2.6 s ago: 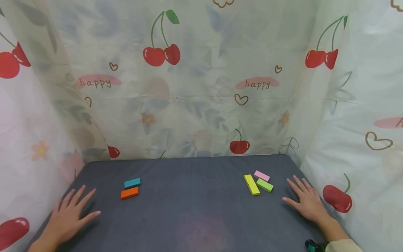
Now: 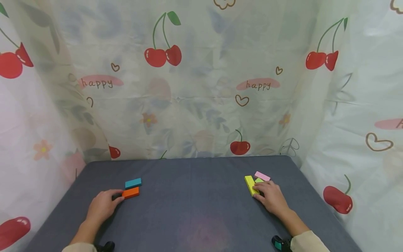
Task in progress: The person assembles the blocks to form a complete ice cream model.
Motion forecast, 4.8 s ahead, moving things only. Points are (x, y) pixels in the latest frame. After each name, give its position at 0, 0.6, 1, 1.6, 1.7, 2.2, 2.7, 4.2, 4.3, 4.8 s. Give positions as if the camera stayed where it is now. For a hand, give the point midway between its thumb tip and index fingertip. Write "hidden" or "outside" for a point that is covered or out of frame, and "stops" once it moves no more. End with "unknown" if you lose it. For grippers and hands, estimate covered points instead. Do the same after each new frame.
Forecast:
orange block: (130, 193) (131, 192) (135, 192) (145, 191) (147, 191) (155, 191) (164, 190) (185, 192) (186, 192) (193, 193)
long yellow block: (252, 185) (251, 186) (249, 189) (245, 191) (244, 191) (239, 196) (234, 200) (217, 209) (215, 209) (210, 212)
left hand: (126, 193) (129, 192) (133, 192) (142, 191) (144, 191) (152, 191) (160, 190) (182, 190) (183, 190) (189, 191)
right hand: (251, 189) (249, 190) (247, 192) (245, 195) (244, 196) (238, 200) (233, 204) (217, 215) (216, 215) (210, 217)

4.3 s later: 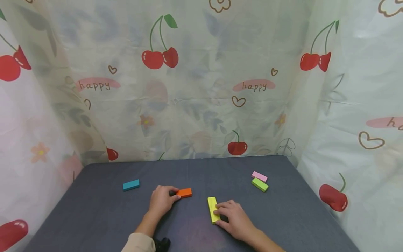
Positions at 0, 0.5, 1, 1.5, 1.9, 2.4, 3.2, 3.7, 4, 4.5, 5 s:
orange block: (184, 193) (191, 194) (196, 195) (199, 197) stops
long yellow block: (213, 209) (208, 212) (204, 214) stops
left hand: (181, 191) (187, 192) (191, 193) (195, 195) (196, 196) (196, 196) (197, 196) (198, 196) (200, 202) (204, 208) (204, 210)
right hand: (214, 215) (208, 217) (204, 219) (203, 220) (202, 221) (202, 221) (202, 221) (205, 214) (215, 208) (231, 203) (240, 193)

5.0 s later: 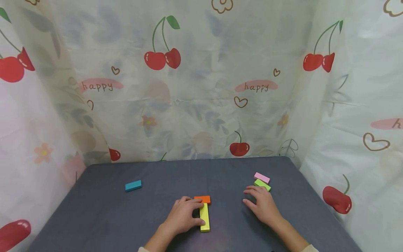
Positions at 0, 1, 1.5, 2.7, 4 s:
lime green block: (263, 185) (263, 185) (261, 186) (247, 187) (230, 188)
right hand: (242, 194) (260, 183) (263, 186) (248, 188) (232, 189)

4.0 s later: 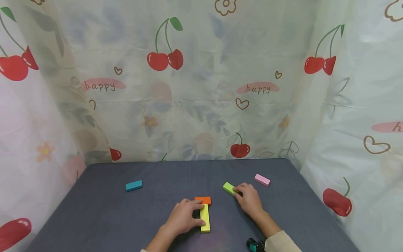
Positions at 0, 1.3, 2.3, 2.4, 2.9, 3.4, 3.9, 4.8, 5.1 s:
lime green block: (230, 189) (211, 192) (206, 192) (206, 192) (203, 193) stops
right hand: (232, 190) (214, 191) (208, 192) (208, 192) (206, 192) (206, 192) (206, 191) (206, 192) (209, 191)

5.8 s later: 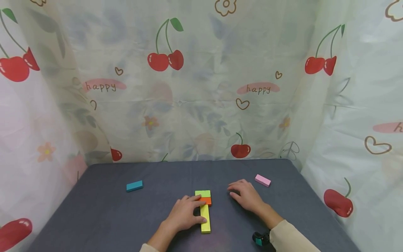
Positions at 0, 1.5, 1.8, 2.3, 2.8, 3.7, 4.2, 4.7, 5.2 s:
pink block: (263, 181) (263, 181) (262, 180) (261, 180) (256, 181) (241, 181) (233, 182) (223, 183) (217, 183)
right hand: (228, 189) (256, 177) (259, 177) (261, 178) (255, 178) (240, 179) (233, 180) (223, 180) (218, 181)

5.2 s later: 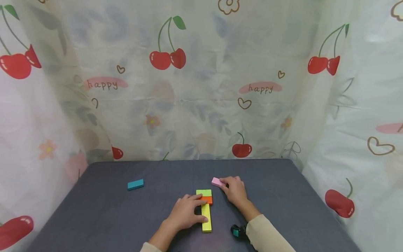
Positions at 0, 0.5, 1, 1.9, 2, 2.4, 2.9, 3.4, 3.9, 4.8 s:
pink block: (219, 183) (214, 183) (212, 184) (204, 186) stops
right hand: (220, 180) (216, 182) (213, 181) (206, 183) (206, 184) (205, 184) (205, 186) (205, 195) (204, 197) unknown

